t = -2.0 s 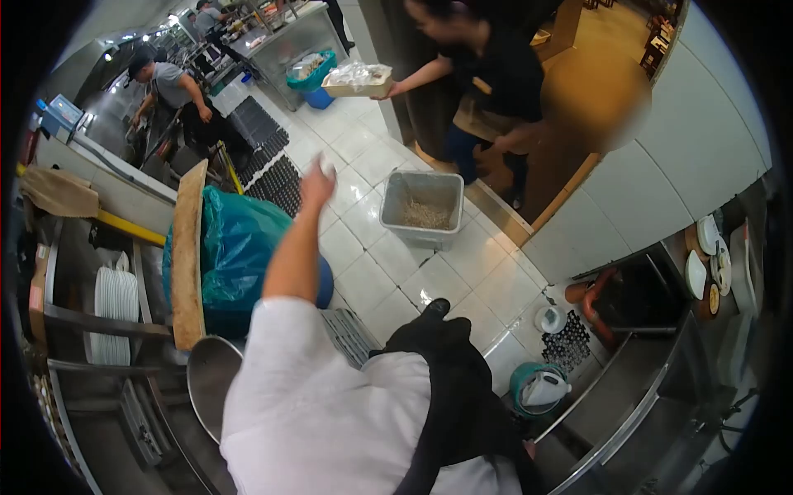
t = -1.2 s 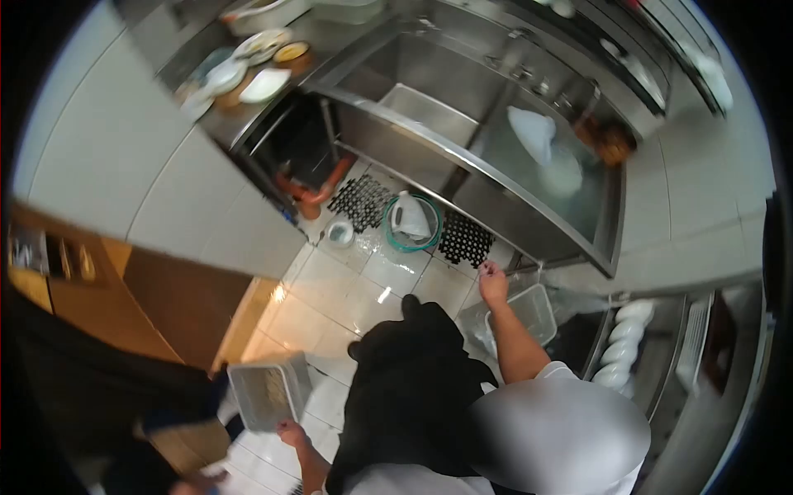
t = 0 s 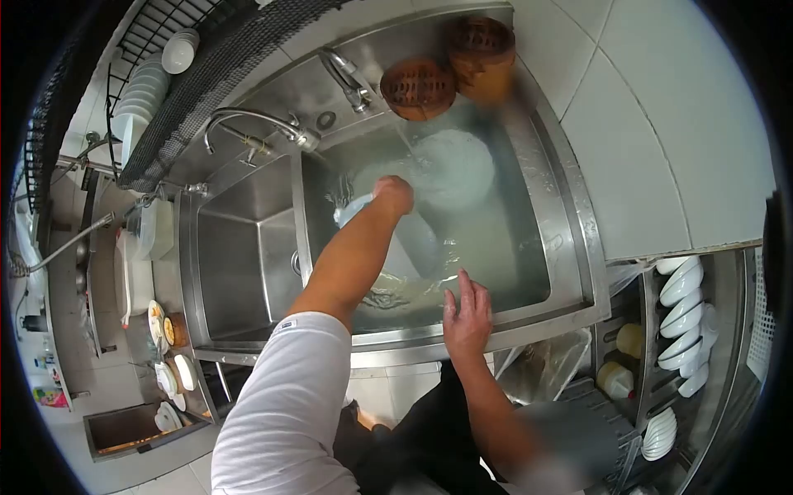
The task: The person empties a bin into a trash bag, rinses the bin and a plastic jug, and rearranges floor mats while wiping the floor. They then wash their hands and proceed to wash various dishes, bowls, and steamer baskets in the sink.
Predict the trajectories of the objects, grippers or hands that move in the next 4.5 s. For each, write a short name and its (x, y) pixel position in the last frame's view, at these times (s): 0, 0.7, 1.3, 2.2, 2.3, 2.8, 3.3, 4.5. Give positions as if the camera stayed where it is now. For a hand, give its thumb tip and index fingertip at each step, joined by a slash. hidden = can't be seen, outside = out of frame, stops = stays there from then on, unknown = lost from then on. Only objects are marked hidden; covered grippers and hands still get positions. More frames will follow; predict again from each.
large cut-open plastic jug: (399, 238) (452, 259) (228, 420) (342, 380) (342, 379) (336, 385) (340, 386) (326, 400)
small jagged-edged plastic jug: (376, 331) (376, 331) (376, 331) (368, 322) (368, 322) (361, 338) (365, 326) (371, 323)
left hand: (402, 202)/(397, 195) (412, 265)/(410, 250) (201, 439)/(197, 418) (342, 396)/(332, 387) (344, 395)/(334, 385) (336, 403)/(323, 391) (340, 401)/(326, 391) (324, 410)/(310, 397)
right hand: (451, 294)/(463, 272) (482, 313)/(499, 292) (353, 395)/(354, 390) (352, 328)/(343, 313) (354, 326)/(344, 310) (349, 340)/(349, 333) (364, 337)/(366, 329) (384, 351)/(383, 342)

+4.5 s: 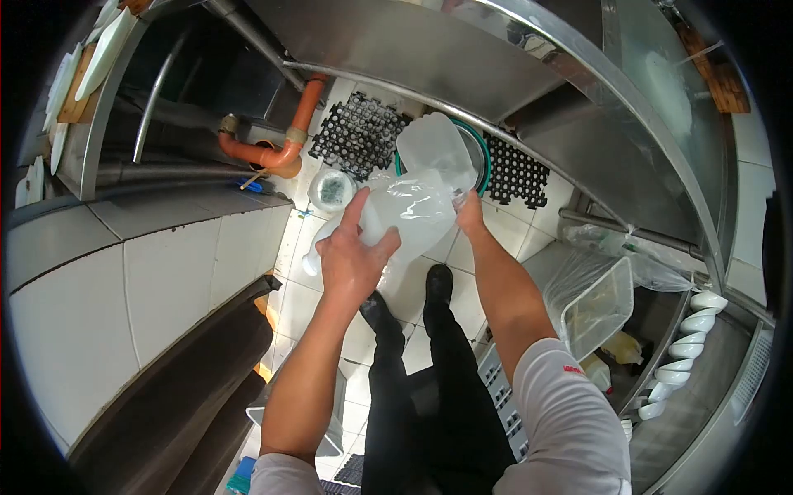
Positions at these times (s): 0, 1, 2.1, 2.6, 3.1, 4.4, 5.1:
large cut-open plastic jug: (399, 217) (380, 207) (308, 183) (283, 212) (680, 56) (443, 234) (440, 207)
small jagged-edged plastic jug: (437, 151) (454, 162) (444, 171) (544, 276) (743, 319) (696, 117) (696, 117)
left hand: (397, 236)/(363, 195) (386, 223)/(351, 185) (386, 233)/(371, 177) (268, 324)/(185, 266) (684, 128)/(705, 114) (357, 304)/(346, 178) (432, 219)/(413, 201)
right hand: (450, 195)/(454, 183) (471, 190)/(478, 177) (470, 149)/(463, 150) (574, 256)/(563, 261) (753, 354)/(753, 348) (674, 187)/(686, 166) (660, 182)/(681, 165)

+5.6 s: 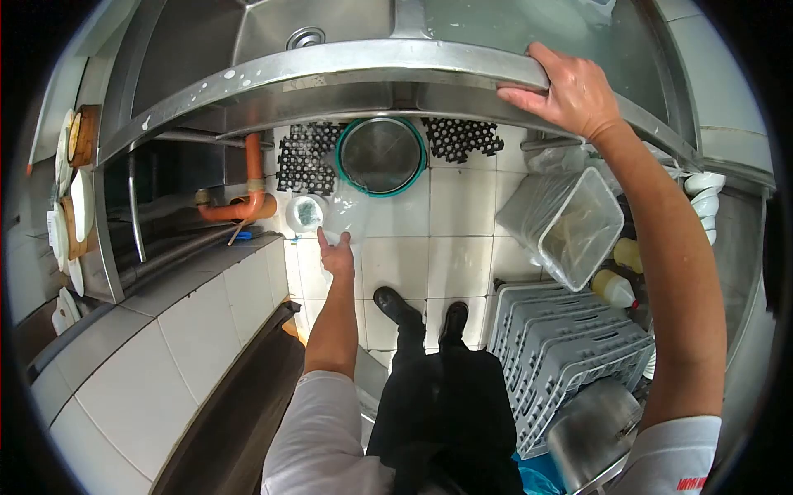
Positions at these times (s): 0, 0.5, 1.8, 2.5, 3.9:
large cut-open plastic jug: (352, 210) (379, 211) outside (553, 32) (553, 32)
left hand: (347, 234)/(319, 228) (373, 221)/(351, 216) outside outside outside
right hand: (508, 92)/(539, 63) (509, 92)/(539, 61) (543, 27)/(555, 35) outside unknown

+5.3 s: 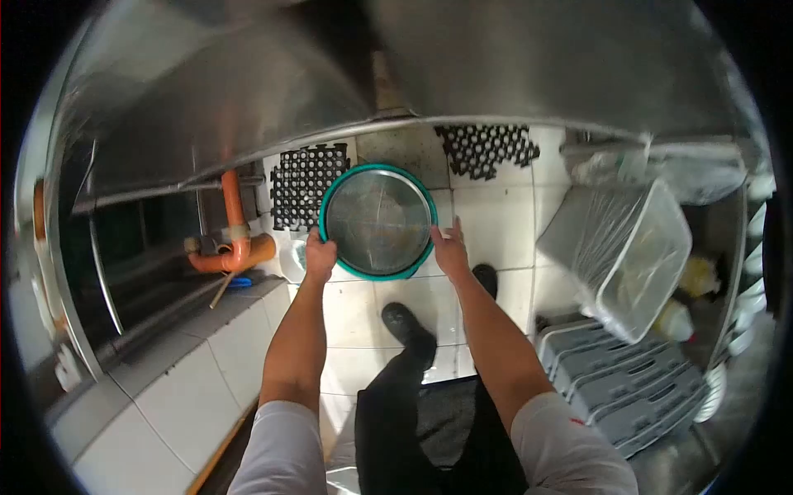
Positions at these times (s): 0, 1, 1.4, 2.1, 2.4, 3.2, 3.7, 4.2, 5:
teal bucket with mesh strainer: (378, 223) (362, 229) (368, 228) (476, 219) stops
left hand: (334, 240)/(329, 235) (368, 158)/(363, 153) (382, 157)/(377, 150) (431, 234)/(419, 218) (637, 353)/(673, 300) unknown
right hand: (431, 233)/(452, 222) (388, 234)/(391, 242) (391, 235)/(391, 236) (511, 249)/(518, 244) (543, 284)/(547, 276) (753, 305)/(759, 297) unknown

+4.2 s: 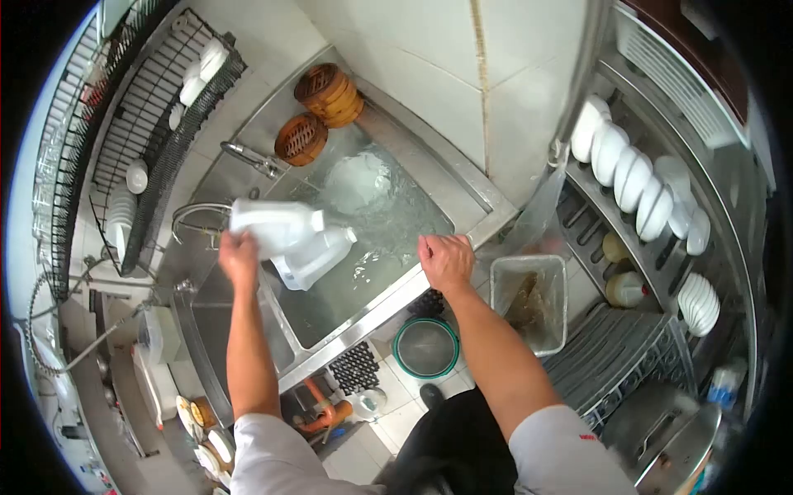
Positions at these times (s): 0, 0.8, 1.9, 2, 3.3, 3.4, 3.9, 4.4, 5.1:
small jagged-edged plastic jug: (275, 226) (188, 346) (428, 343) (431, 343) (578, 270) (590, 262) (578, 215) hidden hidden
teal bucket with mesh strainer: (425, 346) (425, 346) (426, 345) (426, 343) (565, 273) (579, 268) (575, 223) (597, 194) hidden
gray bin with clear liner: (529, 303) (529, 303) (530, 302) (534, 306) (507, 376) (507, 376) (507, 376) (507, 376) (502, 367)
left hand: (248, 235)/(244, 239) (187, 373)/(188, 362) (418, 372)/(422, 371) (422, 371)/(423, 368) (540, 293)/(541, 288) (555, 283)/(556, 280) (575, 233)/(575, 231) (599, 210)/(604, 206) (493, 320)/(502, 311)
right hand: (424, 240)/(431, 250) outside (537, 341)/(535, 344) (536, 349)/(533, 353) (605, 391)/(626, 377) (605, 393)/(627, 375) (607, 393)/(625, 374) (606, 392)/(622, 372) (602, 394)/(624, 380)

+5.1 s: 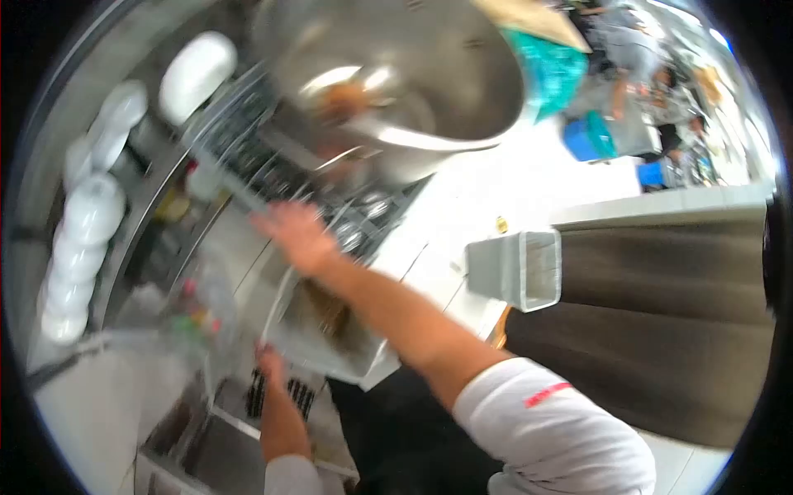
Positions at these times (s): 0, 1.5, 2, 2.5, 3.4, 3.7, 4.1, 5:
gray bin with clear liner: (325, 324) (338, 380) (338, 380) (339, 380) (305, 350) (302, 349) (300, 348) (307, 360)
black perforated rubber mat: (390, 429) (390, 429) (390, 429) (390, 429) (390, 429) (389, 431) (388, 430) (372, 420)
left hand: (276, 350)/(264, 340) (418, 477)/(419, 474) (504, 427)/(502, 423) (479, 430)/(476, 426) (348, 423)/(343, 419) (382, 416)/(385, 425) (379, 408)/(375, 419) (370, 400)/(370, 417)
right hand: (292, 241)/(260, 216) (493, 323)/(487, 314) (316, 372)/(304, 362) (379, 380)/(385, 373) (331, 337)/(337, 327) (331, 336)/(335, 327) (333, 334)/(338, 328) (335, 344)/(339, 336)

